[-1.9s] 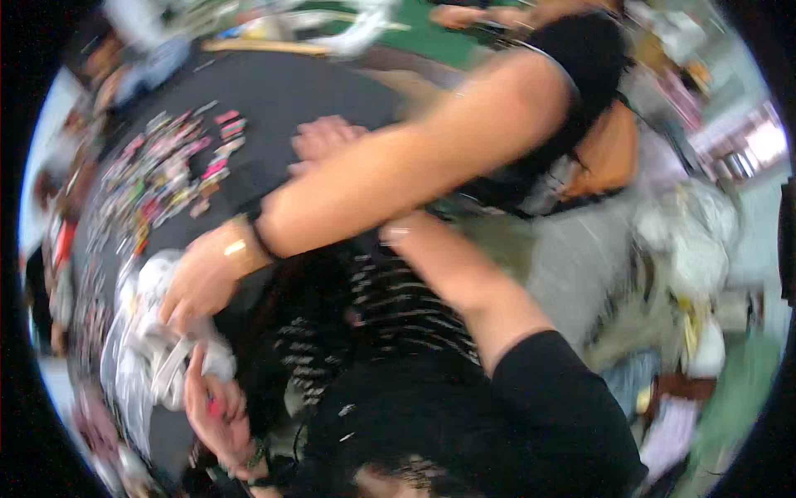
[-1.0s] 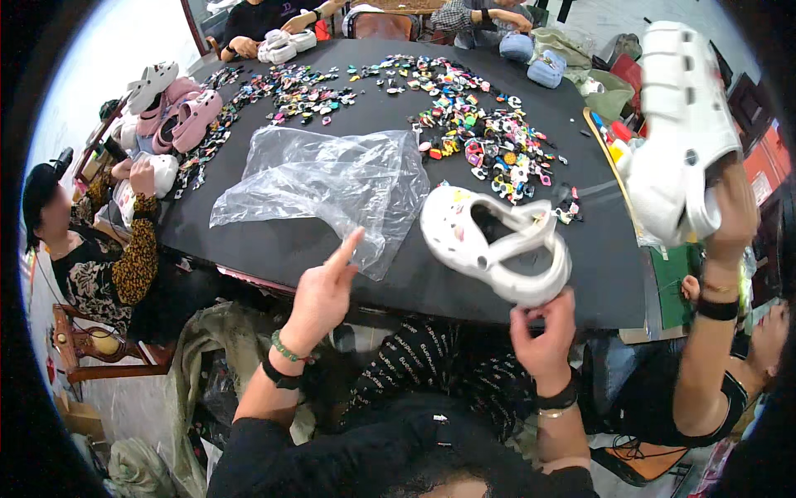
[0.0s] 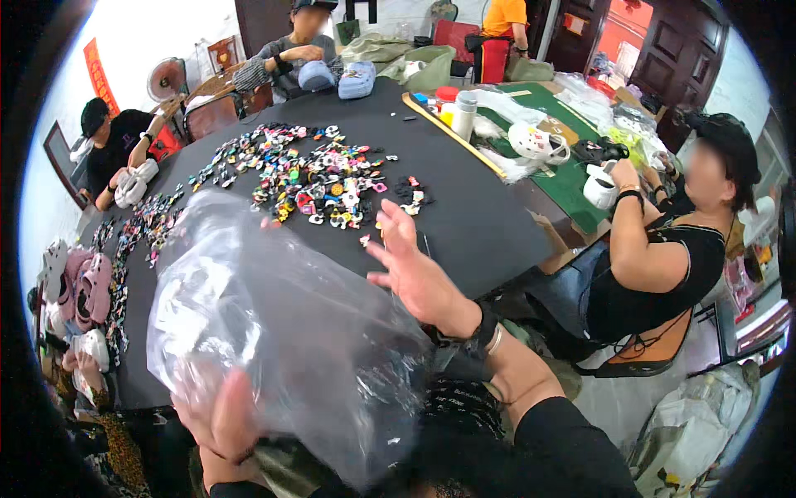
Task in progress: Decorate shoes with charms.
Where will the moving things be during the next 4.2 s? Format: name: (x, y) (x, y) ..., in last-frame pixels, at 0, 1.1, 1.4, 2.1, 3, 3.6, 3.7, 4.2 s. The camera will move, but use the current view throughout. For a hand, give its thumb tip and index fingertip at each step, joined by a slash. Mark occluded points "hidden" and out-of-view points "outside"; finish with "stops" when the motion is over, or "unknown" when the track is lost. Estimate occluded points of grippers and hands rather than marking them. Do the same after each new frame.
clear plastic bag: (280, 330) (455, 222) (444, 216) stops
pink clog: (97, 286) (97, 286) (97, 286) (97, 286) (97, 286) (93, 301) (99, 295) (83, 240)
left hand: (232, 370)/(222, 346) (133, 406)/(120, 395) (113, 357)/(104, 348) outside (125, 408)/(107, 395) (95, 304)/(84, 303) (104, 297)/(92, 296) (67, 269)/(66, 270)
right hand: (382, 241)/(380, 216) (454, 170)/(447, 132) (309, 328)/(277, 298) (307, 360)/(279, 327) (276, 349)/(250, 329) (284, 363)/(264, 333) (284, 363)/(266, 332) (276, 362)/(258, 333)

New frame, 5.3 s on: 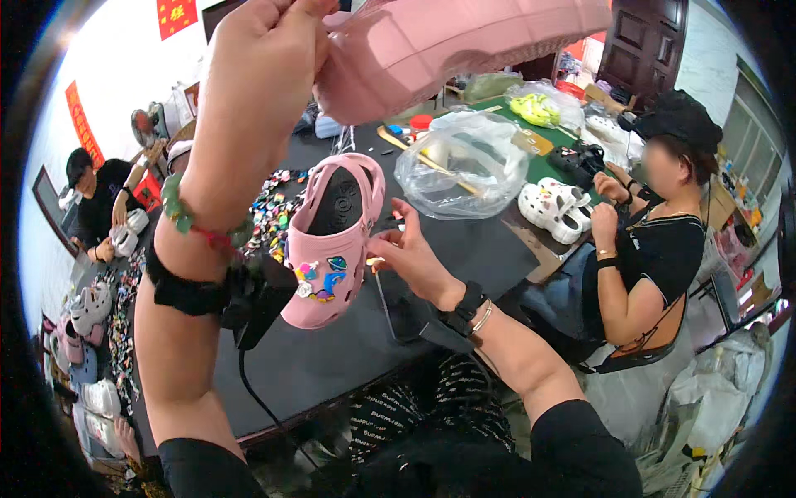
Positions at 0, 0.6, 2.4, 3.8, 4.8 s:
pink clog: (454, 50) (540, 184) (429, 222) stops
pink clog: (331, 243) (475, 231) (458, 265) stops
left hand: outside/(333, 4) (513, 158)/(505, 153) (258, 300)/(254, 285) outside outside
right hand: (368, 248)/(392, 202) (501, 208)/(497, 205) (421, 289)/(415, 260) (347, 333)/(338, 316) (348, 334)/(338, 319)

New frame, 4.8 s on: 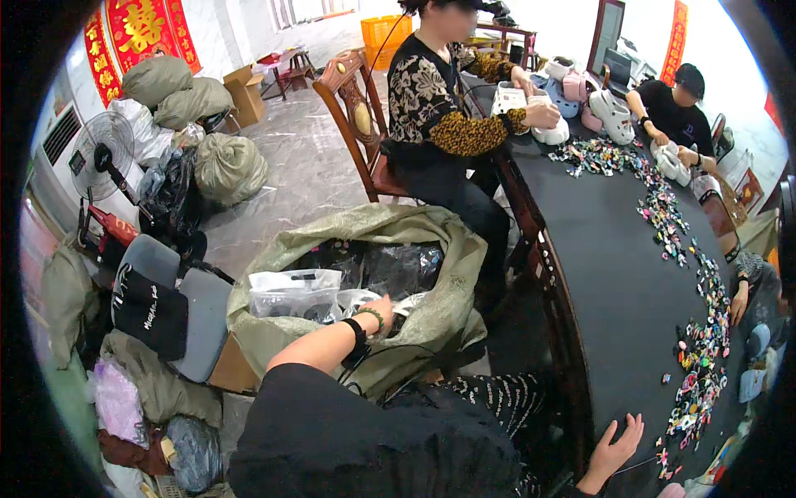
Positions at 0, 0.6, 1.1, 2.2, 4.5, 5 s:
bagged pair of white clogs: (367, 306) (384, 301) (375, 280) (358, 317) stops
frosted zip bag with handle: (295, 295) (295, 295) (295, 295) (300, 382) (746, 379) (651, 289)
black clog with star charm: hidden hidden hidden hidden (722, 344) (635, 272)
black clog with bee charm: hidden hidden hidden hidden (701, 365) (632, 300)
left hand: (389, 319)/(385, 305) (389, 312)/(385, 309) (363, 286)/(357, 285) (307, 362)/(308, 359) (695, 185)/(696, 179) (567, 246)/(564, 249)
right hand: (618, 425)/(632, 417) (618, 425)/(633, 417) (620, 425)/(634, 417) (631, 426)/(643, 418) (726, 400)/(728, 405) (653, 363)/(665, 365)

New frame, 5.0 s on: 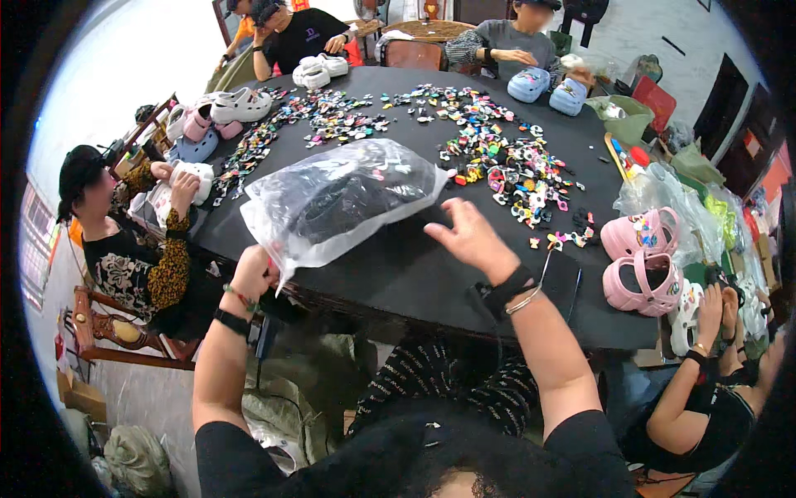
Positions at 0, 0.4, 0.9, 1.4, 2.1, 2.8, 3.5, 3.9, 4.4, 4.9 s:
frosted zip bag with handle: (346, 202) (370, 233) (377, 238) (382, 242) (378, 242) (377, 254) (413, 274) (365, 221) (347, 169) (288, 236)
black clog with star charm: (342, 193) (347, 217) (354, 226) (358, 227) (355, 229) (349, 292) (398, 309) (435, 337) (506, 360) (467, 205)
black clog with bee charm: (367, 209) (396, 216) (403, 222) (403, 220) (401, 221) (384, 276) (453, 315) (512, 340) (612, 370) (554, 256)
small red and black tool: (267, 273) (303, 314) (361, 370) hidden hidden hidden hidden hidden hidden hidden
left hand: (275, 253)/(277, 258) (384, 317)/(391, 332) (375, 347)/(392, 337) (307, 307)/(313, 294) (312, 194)/(309, 184) (311, 202)/(308, 213) (379, 183)/(359, 193) (347, 153)/(341, 157) (372, 147)/(364, 147) (381, 159)/(377, 162)
right hand: (429, 228)/(447, 210) (401, 247)/(428, 217) (410, 312)/(397, 284) (378, 273)/(373, 219) (380, 303)/(390, 256) (401, 356)/(404, 304) (458, 397)/(445, 365) (454, 421)/(447, 383) (498, 465)/(530, 395) (417, 318)/(458, 278)

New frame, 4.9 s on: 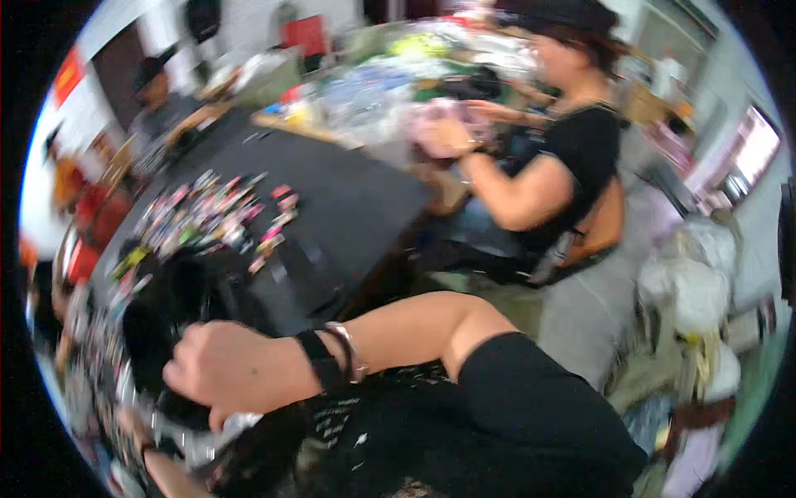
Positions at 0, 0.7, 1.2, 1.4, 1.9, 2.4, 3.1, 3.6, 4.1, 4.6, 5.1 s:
frosted zip bag with handle: (187, 442) (171, 391) (156, 405) stops
black clog with star charm: (155, 336) (182, 366) stops
black clog with bee charm: (211, 299) (218, 363) (189, 387) (189, 387) (193, 388) (202, 388) (200, 378) (205, 376) (204, 378) (203, 377) (211, 353)
small red and black tool: hidden hidden hidden hidden hidden (232, 429) (224, 402) hidden hidden hidden (223, 403)
left hand: (155, 325)/(156, 329) (122, 391)/(117, 385) (180, 410)/(184, 399) (199, 406)/(202, 396) (225, 399)/(216, 376) (201, 398)/(215, 373) (216, 363)/(227, 380) (252, 398)/(251, 394) (255, 400)/(252, 410) (250, 397)/(249, 412) (217, 363)/(227, 392)
right hand: (226, 424)/(201, 381) (211, 439)/(183, 416) (232, 341)/(229, 336) (259, 308)/(254, 302) (244, 337)/(235, 327) (244, 331)/(235, 322) (246, 337)/(237, 324) (269, 332)/(248, 312) (257, 352)/(237, 333) (252, 356)/(242, 345) (251, 350)/(246, 333)

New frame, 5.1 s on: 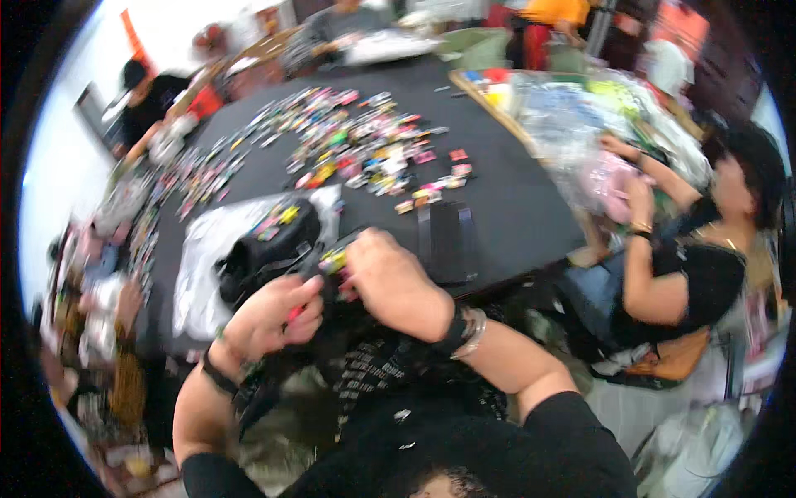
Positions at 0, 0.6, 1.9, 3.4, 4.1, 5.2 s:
black clog with bee charm: (333, 271) (320, 283) (362, 271) (313, 296) (301, 289) (297, 289)
small red and black tool: (295, 315) (283, 309) (275, 320) (293, 342) stops
left hand: (315, 276)/(305, 307) (309, 277)/(283, 309) (296, 294)/(283, 314) (322, 318)/(294, 345) stops
right hand: (352, 281)/(358, 264) (346, 276)/(352, 259) (319, 293)/(326, 281) (355, 295)/(351, 275) (357, 285)/(356, 274) (354, 286)/(354, 272)

